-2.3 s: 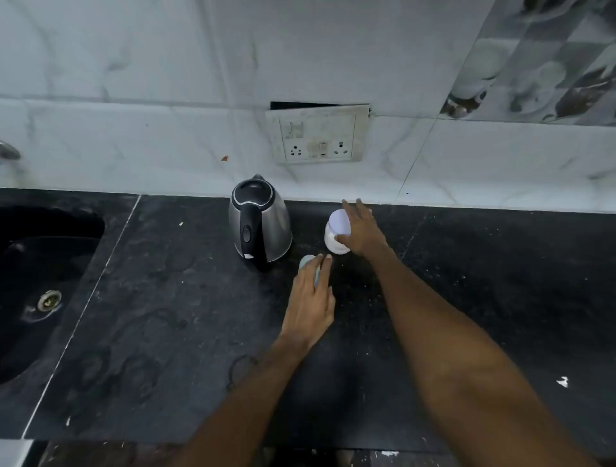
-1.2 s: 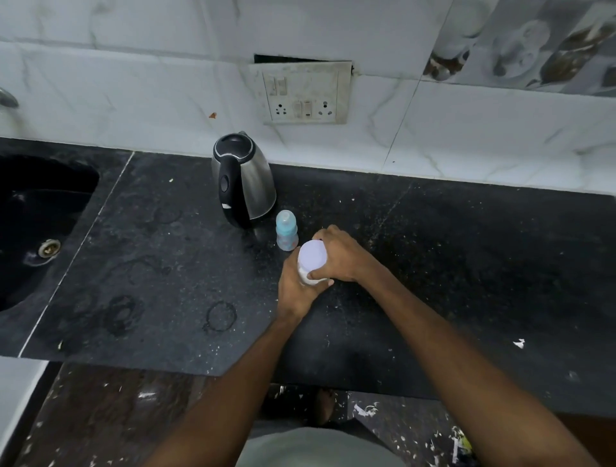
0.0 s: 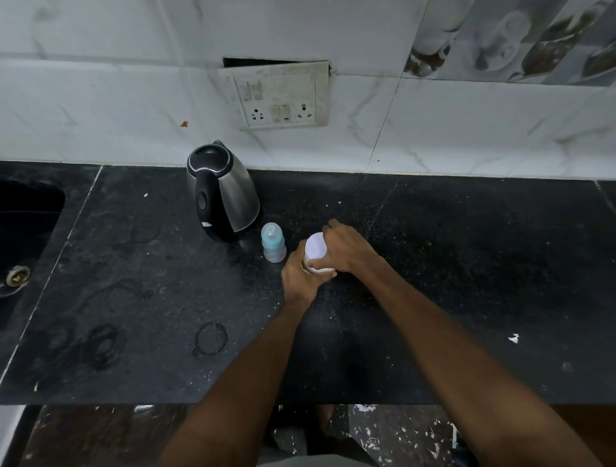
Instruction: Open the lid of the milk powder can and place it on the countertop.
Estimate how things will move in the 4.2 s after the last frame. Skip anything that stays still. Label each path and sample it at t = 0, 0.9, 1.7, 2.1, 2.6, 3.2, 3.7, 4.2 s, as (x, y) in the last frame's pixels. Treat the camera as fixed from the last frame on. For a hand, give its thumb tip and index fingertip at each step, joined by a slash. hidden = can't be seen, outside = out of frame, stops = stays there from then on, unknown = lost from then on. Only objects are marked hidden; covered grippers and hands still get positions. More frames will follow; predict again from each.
white milk powder jar: (319, 267) (319, 263) (330, 265) (325, 268) (324, 265) (325, 262) (328, 255) (328, 257)
lavender round lid: (318, 246) (319, 252) (320, 249) (318, 253) (316, 246) (317, 244) (363, 233) (358, 266)
left hand: (338, 276)/(315, 247) (340, 278)/(319, 245) (347, 273)/(315, 244) (350, 275)/(315, 250) (343, 274)/(317, 246) (336, 277)/(317, 250) (334, 278)/(311, 246) (320, 279)/(304, 256)
right hand: (309, 262)/(326, 237) (322, 274)/(322, 244) (324, 268)/(308, 231) (327, 268)/(303, 240) (310, 261)/(304, 234) (320, 260)/(303, 236) (355, 233)/(373, 220) (353, 286)/(375, 250)

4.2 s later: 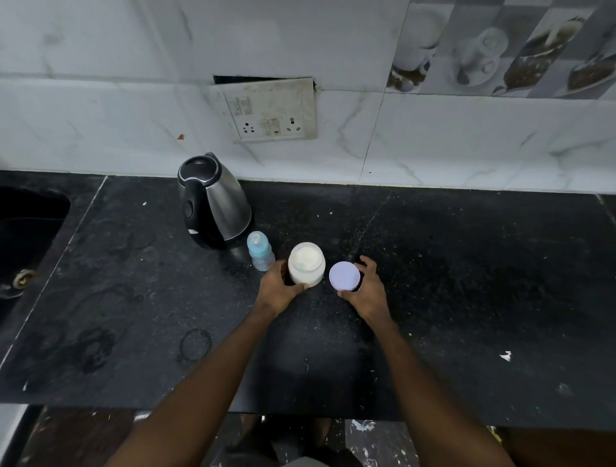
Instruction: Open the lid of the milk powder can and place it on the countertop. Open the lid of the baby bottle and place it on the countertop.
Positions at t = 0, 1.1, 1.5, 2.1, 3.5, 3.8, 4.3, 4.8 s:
clear baby bottle: (263, 261) (251, 260) (247, 274) (241, 286) (233, 289) (231, 283) (232, 291) (230, 292)
clear bottle cap: (257, 240) (251, 243) (247, 253) (231, 233) hidden hidden hidden hidden
blue bottle ring with nipple: (259, 249) (251, 250) (246, 266) (240, 269) (235, 267) (235, 263) (232, 265) (232, 272)
left hand: (304, 288)/(290, 265) (263, 263)/(254, 248) (263, 271)/(248, 257) (251, 288)/(240, 264) (249, 283)/(233, 265) (252, 285)/(236, 263) (243, 297)/(240, 272) (241, 297)/(239, 274)
right hand: (339, 296)/(362, 261) (247, 258)/(246, 237) (234, 265)/(248, 248) (227, 257)/(222, 233) (241, 257)/(235, 242) (221, 274)/(242, 263) (221, 277)/(239, 269) (209, 271)/(233, 243)

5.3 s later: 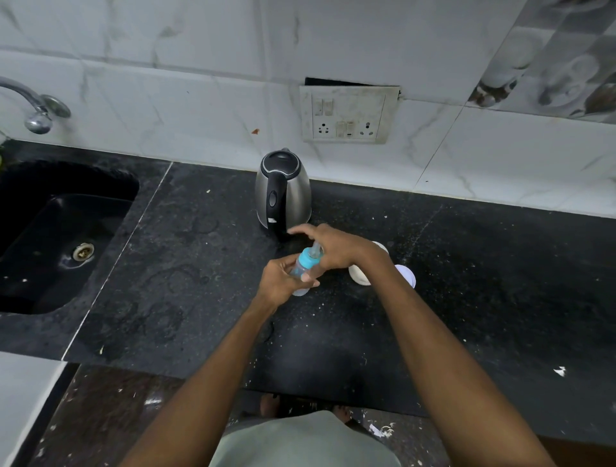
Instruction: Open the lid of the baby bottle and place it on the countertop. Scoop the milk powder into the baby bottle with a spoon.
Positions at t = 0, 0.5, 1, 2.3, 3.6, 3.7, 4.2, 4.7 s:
clear baby bottle: (301, 277) (302, 279) (303, 277) (285, 287) (326, 278) stops
blue bottle ring with nipple: (309, 257) (311, 260) (312, 257) (297, 243) (304, 247) stops
left hand: (316, 284)/(311, 264) (317, 286)/(308, 261) (317, 284)/(309, 260) (303, 297)/(289, 276) (336, 292)/(330, 270) stops
right hand: (305, 277)/(294, 237) (299, 265)/(305, 240) (300, 262)/(305, 246) (291, 253)/(301, 225) (385, 242)/(386, 245) (380, 253)/(380, 251) (368, 260)/(363, 262) (382, 254)/(377, 251)

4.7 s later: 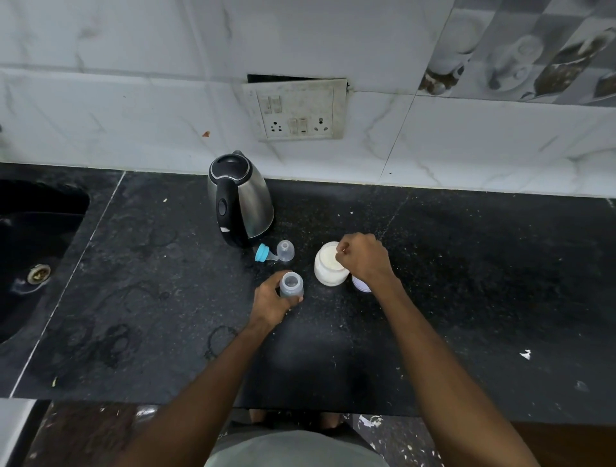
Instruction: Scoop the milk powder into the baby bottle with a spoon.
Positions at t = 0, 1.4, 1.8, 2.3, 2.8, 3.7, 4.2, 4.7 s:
right hand: (342, 255)/(338, 252) (352, 283)/(348, 276) (354, 261)/(350, 259) (345, 263)/(339, 260) (337, 267)/(333, 264) (338, 266)/(333, 263) (359, 266)/(358, 262) (357, 266)/(357, 261)

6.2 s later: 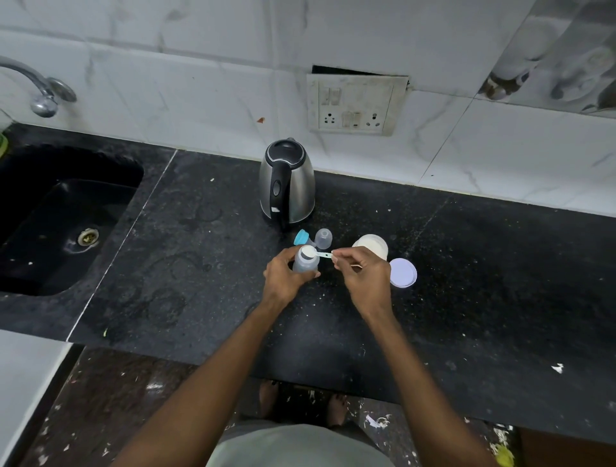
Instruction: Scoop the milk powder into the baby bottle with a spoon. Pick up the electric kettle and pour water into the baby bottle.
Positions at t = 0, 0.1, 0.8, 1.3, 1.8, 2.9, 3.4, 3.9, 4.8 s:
clear baby bottle: (305, 263) (306, 263) (309, 261) (313, 262) (317, 261) (318, 270) (317, 273) (310, 269) (299, 269)
small pale green scoop: (318, 253) (317, 254) (321, 252) (325, 254) (330, 252) (374, 248) hidden hidden (368, 251)
left hand: (319, 276)/(305, 249) (320, 276)/(305, 249) (323, 274)/(308, 247) (328, 274)/(315, 249) (328, 274)/(317, 250) (329, 287)/(320, 263) (327, 288)/(319, 264) (322, 286)/(313, 262) (313, 284)/(286, 246)
right hand: (338, 260)/(336, 254) (338, 261)/(335, 255) (341, 266)/(338, 256) (344, 270)/(340, 261) (352, 263)/(351, 258) (390, 252)/(384, 250) (381, 255)/(373, 251) (360, 234)/(360, 229) (272, 195)/(279, 200)

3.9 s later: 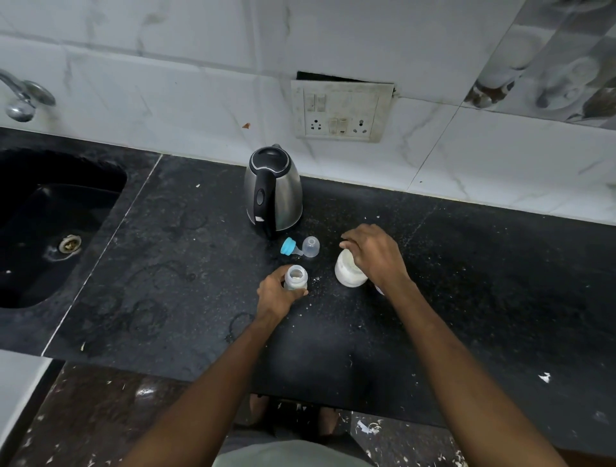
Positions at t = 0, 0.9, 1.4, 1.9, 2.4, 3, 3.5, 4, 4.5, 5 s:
clear baby bottle: (295, 279) (284, 280) (284, 280) (284, 280) (284, 280) (284, 280) (289, 278) (290, 278) (286, 286) (288, 291)
steel electric kettle: (273, 189) (273, 189) (272, 187) (274, 186) (266, 172) (303, 167) (343, 226) (346, 272) (350, 290) (348, 315)
left hand: (308, 296)/(300, 272) (298, 295)/(271, 256) (281, 294)/(260, 265) (244, 297)/(240, 281) (251, 287)/(249, 273) (287, 298)/(277, 267) (298, 296)/(293, 268) (300, 293)/(294, 269) (295, 302)/(289, 276) (299, 304)/(293, 280)
right hand: (346, 244)/(346, 238) (255, 205)/(264, 209) (250, 204)/(250, 211) (261, 194)/(263, 210) (263, 180)/(274, 195) (317, 188)/(337, 207) (369, 258)/(390, 277) (373, 299)/(397, 315) (384, 317)/(412, 327) (375, 329)/(407, 334)

